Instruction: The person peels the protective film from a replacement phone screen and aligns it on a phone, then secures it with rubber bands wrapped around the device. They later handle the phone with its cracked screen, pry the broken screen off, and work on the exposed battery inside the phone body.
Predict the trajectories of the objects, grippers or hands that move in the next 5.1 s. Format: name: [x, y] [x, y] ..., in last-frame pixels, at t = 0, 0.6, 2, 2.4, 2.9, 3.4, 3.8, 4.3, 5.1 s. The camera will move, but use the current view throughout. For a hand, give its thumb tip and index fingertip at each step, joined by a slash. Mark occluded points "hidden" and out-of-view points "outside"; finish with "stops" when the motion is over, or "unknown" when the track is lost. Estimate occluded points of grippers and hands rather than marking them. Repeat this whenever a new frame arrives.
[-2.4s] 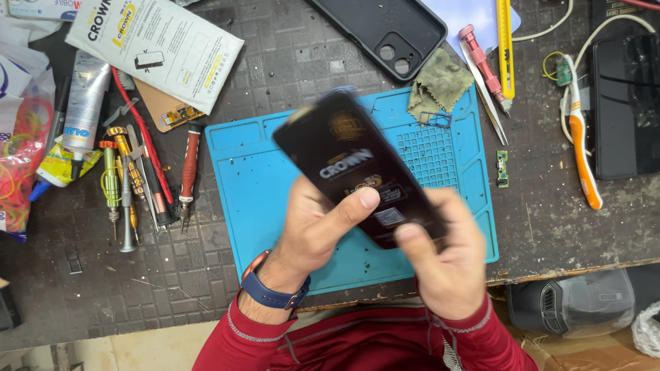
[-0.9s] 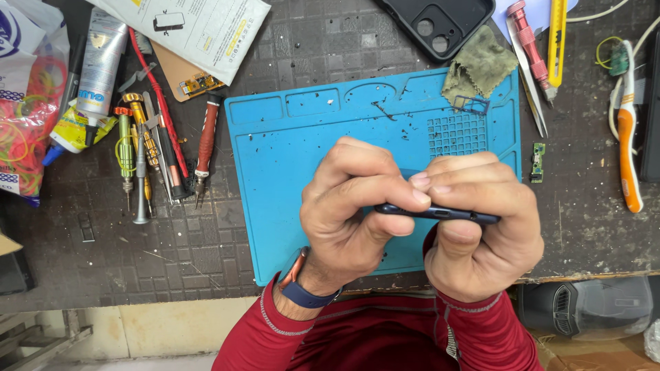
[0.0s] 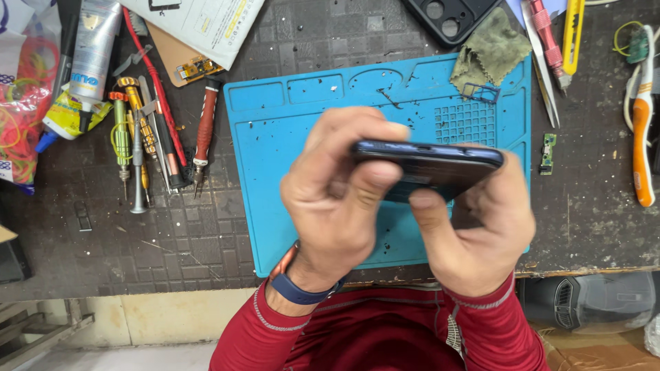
smartphone with CROWN screen film: [427, 167] [423, 192] [433, 175] [434, 176] [444, 187] [414, 202] [416, 192] [405, 182] [403, 186]
left hand: [392, 172]/[391, 144] [362, 172]/[362, 137] [374, 207]/[353, 198] [374, 212]/[349, 203] [411, 201]/[395, 141] [408, 160]/[405, 126] [394, 155]/[385, 126] [359, 189]/[347, 146] [377, 198]/[385, 174]
right hand: [424, 195]/[457, 157] [438, 205]/[458, 171] [478, 177]/[530, 123] [482, 172]/[523, 127] [464, 168]/[504, 122] [434, 169]/[456, 127] [424, 191]/[458, 135] [435, 192]/[447, 168] [422, 189]/[432, 179]

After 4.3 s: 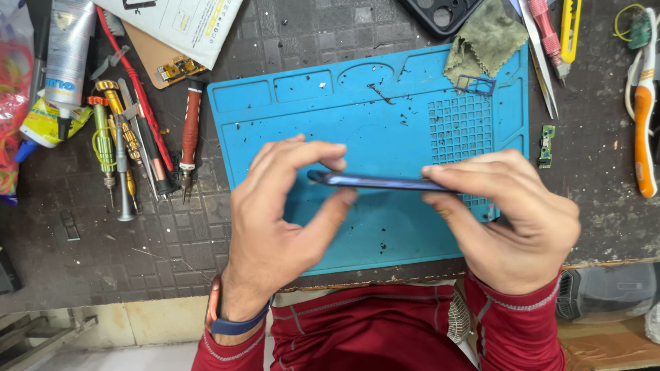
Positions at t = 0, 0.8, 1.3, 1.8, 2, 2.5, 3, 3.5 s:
smartphone with CROWN screen film: [397, 183] [396, 187] [427, 179] [459, 169] [488, 194] [460, 202] [446, 201] [466, 175]
left hand: [350, 192]/[334, 149] [369, 200]/[376, 176] [380, 184]/[377, 159] [410, 196]/[403, 173] [408, 196]/[409, 171] [456, 256]/[452, 216] [448, 244]/[440, 218] [452, 205]/[428, 149]
right hand: [429, 192]/[441, 168] [416, 189]/[426, 179] [458, 185]/[500, 163] [508, 156]/[527, 116] [499, 187]/[540, 154] [446, 215]/[481, 197] [465, 229]/[471, 199] [500, 181]/[502, 155]

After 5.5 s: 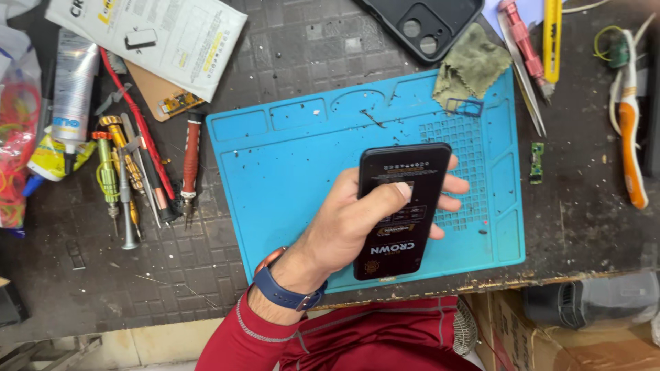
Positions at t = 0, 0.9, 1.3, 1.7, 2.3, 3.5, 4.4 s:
smartphone with CROWN screen film: [400, 211] [397, 227] [410, 236] [415, 242] [422, 259] [417, 229] [439, 238]
yellow rubber band: hidden [492, 73] [495, 115] [448, 170] [454, 198] [418, 225] [423, 304]
left hand: [406, 184]/[445, 161] [403, 198]/[431, 142] [418, 216]/[436, 140] [421, 222]/[436, 197] [447, 252]/[455, 237] [436, 236]/[435, 202] [409, 194]/[465, 193]

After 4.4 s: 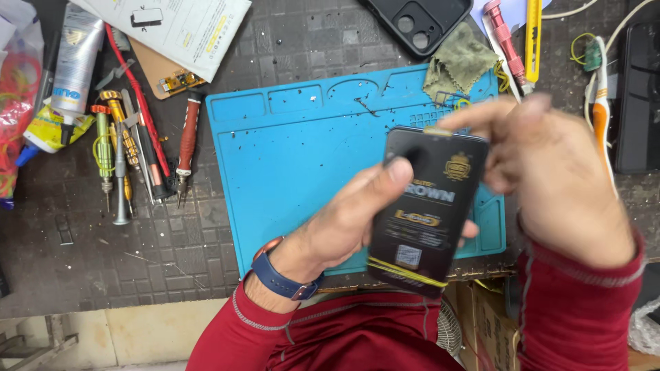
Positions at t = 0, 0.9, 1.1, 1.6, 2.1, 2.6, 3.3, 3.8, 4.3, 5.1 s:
smartphone with CROWN screen film: [425, 211] [396, 191] [382, 183] [394, 198] [397, 216] [405, 219] [407, 235] [433, 242] [442, 252] [404, 236]
yellow rubber band: [407, 273] [384, 243] [381, 238] [381, 249] [376, 273] [367, 274] [371, 282] [405, 294] [386, 293] [362, 292]
yellow rubber band: [502, 76] [406, 120] [427, 133] [452, 133] [478, 134] [507, 134] [411, 194] [450, 239] [436, 254] [416, 211]
left hand: [398, 165]/[451, 174] [335, 134]/[425, 141] [325, 137]/[419, 141] [339, 147]/[431, 141] [341, 153]/[438, 176] [383, 162]/[450, 193] [390, 172]/[445, 206] [413, 247]/[450, 206] [436, 286]/[426, 213] [386, 233]/[424, 200]
right hand: [508, 116]/[463, 128] [441, 126]/[435, 126] [443, 131]/[436, 143] [447, 148]/[431, 150] [455, 158]/[440, 164] [532, 140]/[518, 104] [492, 223]/[431, 188] [599, 156]/[592, 193] [462, 259]/[464, 241] [451, 220]/[447, 174]

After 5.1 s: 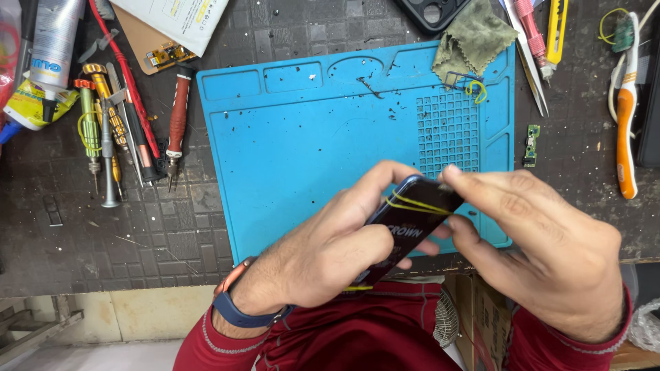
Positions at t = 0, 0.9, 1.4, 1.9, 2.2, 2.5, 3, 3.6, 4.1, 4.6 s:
smartphone with CROWN screen film: [404, 229] [381, 189] [412, 166] [412, 158] [412, 156] [411, 155] [410, 151] [405, 150] [396, 154] [398, 150]
yellow rubber band: [418, 205] [406, 176] [429, 166] [432, 154] [433, 152] [432, 151] [432, 147] stops
yellow-green rubber band: [475, 91] [475, 91] [484, 87] [492, 84] [496, 82] [485, 71] stops
blue SIM tray: [463, 80] [463, 80] [488, 64] [472, 73] [499, 77] [536, 46] [443, 132] [426, 132] [402, 145] hidden
left hand: [385, 226]/[427, 191] [385, 211]/[382, 171] [378, 190]/[385, 167] [377, 180]/[389, 159] [369, 180]/[389, 157] [370, 179]/[393, 153] [376, 170]/[401, 140] [381, 170]/[405, 141] [382, 169]/[385, 155] [382, 165]/[398, 143]
right hand: [455, 213]/[454, 164] [480, 124]/[487, 87] [489, 76]/[507, 70] [486, 83]/[491, 67] [514, 74]/[519, 58] [547, 54]/[554, 49] [454, 116]/[476, 104] [438, 114]/[449, 102] [410, 147]/[417, 137] [435, 150]/[445, 122]

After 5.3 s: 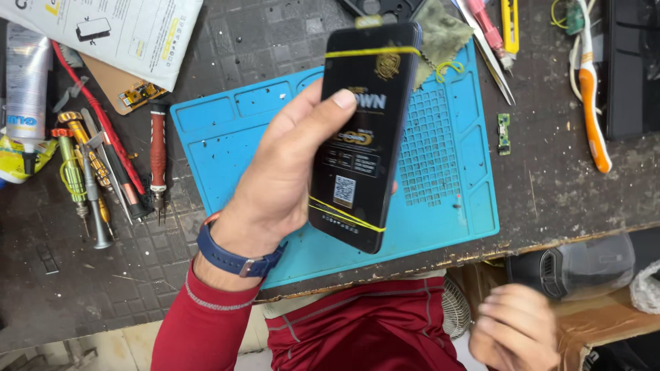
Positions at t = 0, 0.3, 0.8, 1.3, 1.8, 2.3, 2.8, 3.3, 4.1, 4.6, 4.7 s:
smartphone with CROWN screen film: [363, 139] [320, 101] [310, 90] [302, 90] [307, 95] [304, 97] [297, 101] [326, 137] stops
yellow rubber band: [345, 215] [350, 189] [345, 168] [341, 158] [346, 163] [345, 170] [348, 172] [367, 194] [371, 191] stops
yellow rubber band: [372, 52] [284, 23] [269, 20] [257, 26] [256, 34] [264, 26] [251, 36] [278, 76] [274, 86] stops
red charging cable: hidden hidden hidden hidden hidden hidden hidden [463, 260] [410, 220] [403, 219] [403, 219]
left hand: [346, 94]/[374, 81] [277, 71]/[344, 58] [243, 68]/[319, 34] [244, 73]/[312, 37] [258, 73]/[316, 39] [251, 86]/[316, 39] [255, 96]/[329, 52] [289, 117]/[345, 65] [291, 123]/[335, 72] [295, 127]/[334, 72] [297, 128]/[335, 73]
right hand: [483, 304]/[491, 312] [460, 348]/[457, 329] [466, 337]/[473, 320] [474, 325]/[489, 312] [466, 287]/[478, 278] [455, 247]/[465, 242] [467, 261]/[470, 258] [458, 277]/[446, 264] [414, 234]/[421, 216] [409, 233]/[416, 214] [409, 233]/[416, 214]

